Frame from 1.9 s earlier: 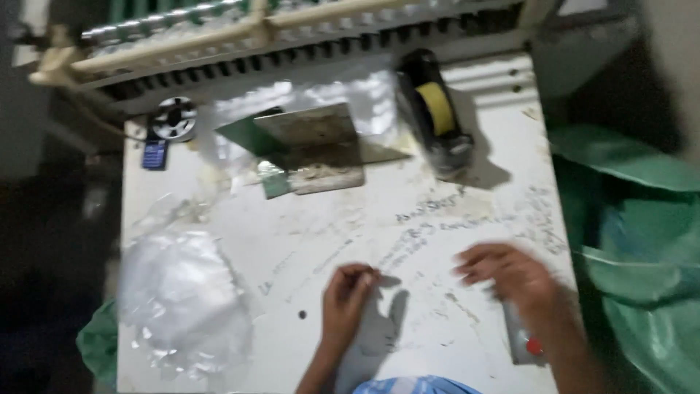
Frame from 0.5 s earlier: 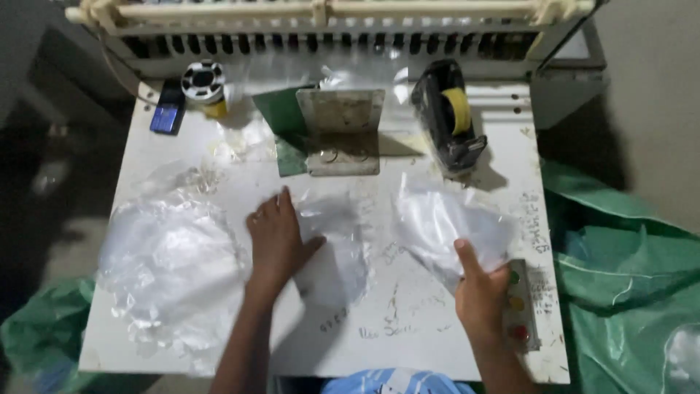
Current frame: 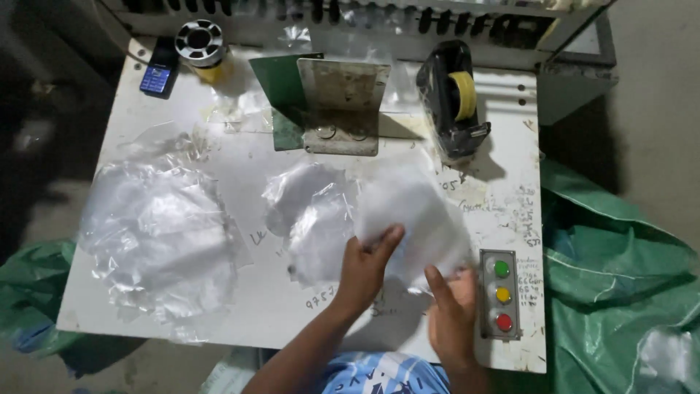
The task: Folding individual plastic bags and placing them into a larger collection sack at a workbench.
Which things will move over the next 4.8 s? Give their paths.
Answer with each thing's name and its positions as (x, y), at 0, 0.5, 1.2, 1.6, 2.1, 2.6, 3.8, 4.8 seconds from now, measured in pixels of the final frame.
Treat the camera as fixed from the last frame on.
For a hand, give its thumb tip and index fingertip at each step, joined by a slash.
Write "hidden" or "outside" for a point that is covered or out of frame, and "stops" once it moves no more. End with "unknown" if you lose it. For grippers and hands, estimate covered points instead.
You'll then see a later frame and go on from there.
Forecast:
stack of clear plastic bags: (410, 219) (375, 313) (352, 298) (381, 280) (391, 274) (378, 269) (426, 240) (412, 288)
single clear plastic bag: hidden hidden hidden (194, 244) (241, 238) (346, 285) (420, 253) (406, 309)
left hand: (404, 234)/(383, 259) (354, 331)/(337, 358) (332, 310)/(331, 299) (227, 257)/(207, 260) (253, 263)/(253, 262) (332, 269)/(337, 286) (416, 283)/(420, 252) (401, 296)/(396, 281)
right hand: (429, 274)/(457, 250) (417, 324)/(412, 286) (373, 311)/(372, 308) (394, 296)/(393, 275) (384, 293)/(388, 277) (376, 290)/(382, 279) (441, 267)/(437, 264) (419, 308)/(419, 278)

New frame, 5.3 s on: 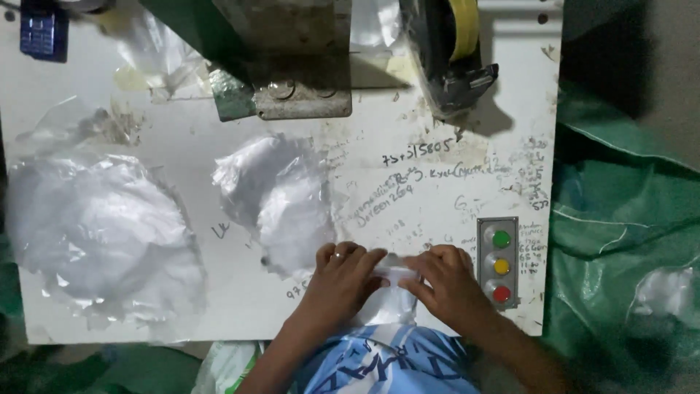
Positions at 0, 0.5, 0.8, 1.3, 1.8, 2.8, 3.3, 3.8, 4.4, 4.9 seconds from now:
stack of clear plastic bags: (390, 291) (390, 292) (391, 292) (396, 296) (379, 240) (422, 267) (453, 194) stops
stack of clear plastic bags: (277, 204) (277, 204) (277, 204) (277, 204) (277, 204) (277, 204) (277, 204) (302, 212) (355, 339) (356, 300)
single clear plastic bag: (390, 291) (389, 292) (390, 292) (394, 299) (374, 251) (420, 276) (446, 203) hidden hidden hidden
left hand: (382, 278)/(379, 256) (376, 269)/(371, 261) (381, 274)/(370, 268) (384, 286)/(379, 282) (389, 271)/(381, 275) (407, 262)/(393, 263) (251, 239)/(242, 230) (295, 225)/(285, 220) (336, 319)/(319, 348) (331, 319)/(328, 301)
right hand: (402, 287)/(406, 253) (401, 277)/(401, 261) (399, 280)/(402, 265) (418, 265)/(418, 240) (494, 48)/(494, 76) (423, 251)/(432, 236) (401, 250)/(413, 221) (344, 272)/(378, 194) (366, 374)/(358, 302) (351, 316)/(361, 265)

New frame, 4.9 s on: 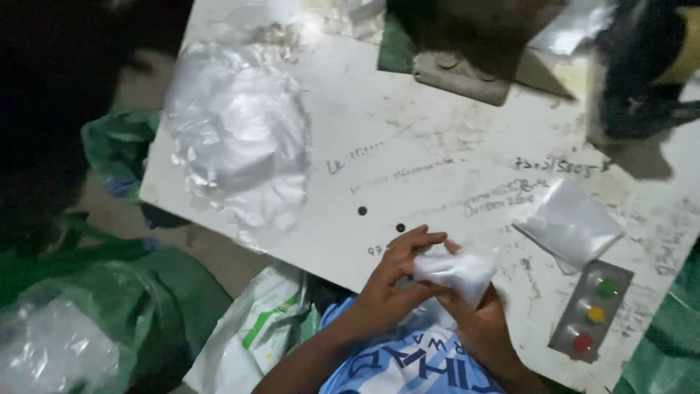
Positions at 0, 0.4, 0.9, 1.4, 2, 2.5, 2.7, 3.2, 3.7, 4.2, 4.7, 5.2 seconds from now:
stack of clear plastic bags: (457, 276) (486, 256) (486, 263) (455, 260) (435, 282) (433, 264) (443, 264) (436, 242) (424, 239) (447, 219) (430, 211) (432, 227)
single clear plastic bag: hidden (280, 179) (338, 175) (426, 252) (431, 251) (432, 253) (440, 232) (431, 237) (423, 239) hidden hidden hidden
left hand: (434, 281)/(436, 264) (273, 197)/(271, 201) (338, 208)/(333, 213) (411, 214)/(417, 235) (446, 253)/(441, 254) (424, 234)/(423, 239) (455, 246)/(445, 244) (471, 268)/(459, 260) (486, 294)/(462, 292) (451, 248)/(462, 217) (444, 247)/(430, 196) (424, 208)/(426, 178)
right hand: (442, 290)/(457, 249) (470, 269)/(487, 240) (470, 269)/(484, 246) (458, 263)/(462, 257) (454, 296)/(440, 275) (443, 285)/(435, 260) (438, 276)/(435, 249) (462, 278)/(451, 253) (458, 286)/(455, 227) (485, 227)/(487, 208) (455, 212)/(465, 189) (420, 271)/(428, 234)

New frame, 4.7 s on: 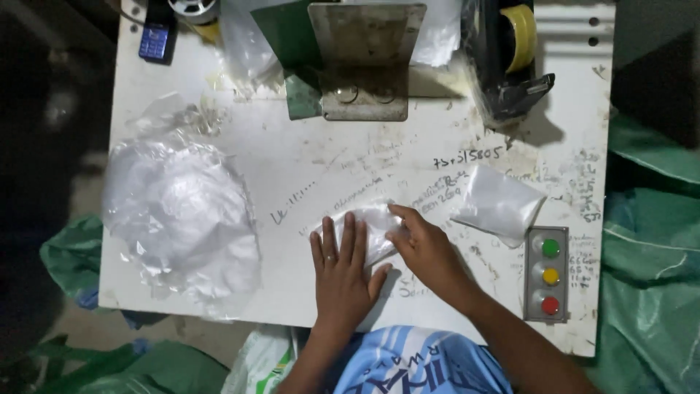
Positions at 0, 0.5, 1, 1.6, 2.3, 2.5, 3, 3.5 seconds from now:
stack of clear plastic bags: (366, 233) (374, 247) (402, 289) (389, 286) (387, 295) (367, 254) (369, 245) (389, 241)
left hand: (392, 262)/(363, 220) (364, 231)/(355, 204) (398, 273)/(385, 257) (381, 267)/(375, 259) (372, 284)/(366, 283) (348, 274)/(340, 279) (376, 275)/(370, 281) (409, 279)/(403, 282)
right hand: (386, 228)/(392, 204) (377, 291)/(371, 255) (404, 281)/(408, 228) (401, 277)/(398, 257) (423, 249)/(414, 235) (545, 110)/(543, 112) (538, 104)/(528, 118) (501, 204)/(486, 206)

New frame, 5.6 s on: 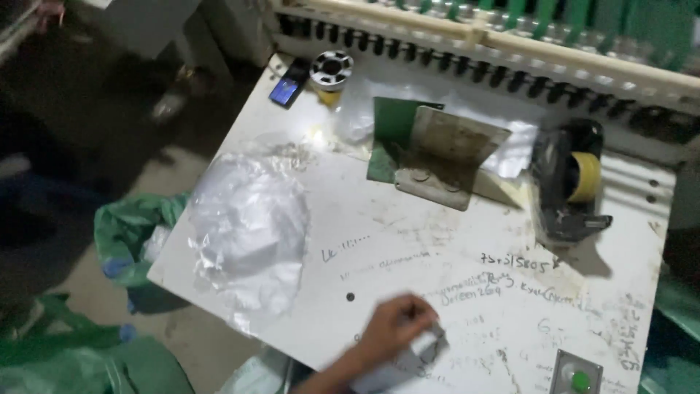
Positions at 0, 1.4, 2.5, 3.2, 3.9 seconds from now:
stack of clear plastic bags: (509, 148) (522, 279) outside (442, 370) (457, 378)
stack of clear plastic bags: (357, 113) (377, 251) (382, 259) stops
left hand: (425, 305)/(425, 306) (434, 296)/(414, 262) (388, 374)/outside (341, 345)/(346, 342) (281, 292)/(276, 290)
right hand: (594, 270)/(541, 233) (542, 300)/(580, 298) outside/(425, 389) (419, 376)/(425, 360) (446, 368)/(445, 360)

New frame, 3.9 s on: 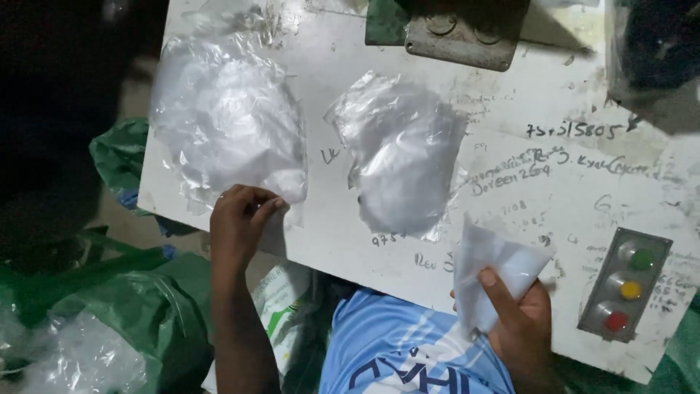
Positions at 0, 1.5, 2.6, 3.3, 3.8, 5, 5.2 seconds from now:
stack of clear plastic bags: (494, 276) (468, 269) (466, 275) (546, 219) (530, 230) (504, 266) (514, 269)
single clear plastic bag: (273, 186) (429, 268) (459, 239) (541, 219) (527, 230) (500, 269) (510, 271)
left hand: (283, 203)/(277, 201) (430, 248)/(428, 255) (480, 244)/(469, 250) (536, 256)/(545, 240) (524, 222)/(536, 200) (501, 251)/(486, 234) (503, 251)/(494, 244)
right hand: (484, 269)/(481, 259) (466, 263)/(470, 247) (458, 283)/(453, 256) (576, 247)/(564, 229) (535, 240)/(558, 209) (512, 260)/(514, 246) (523, 264)/(524, 256)

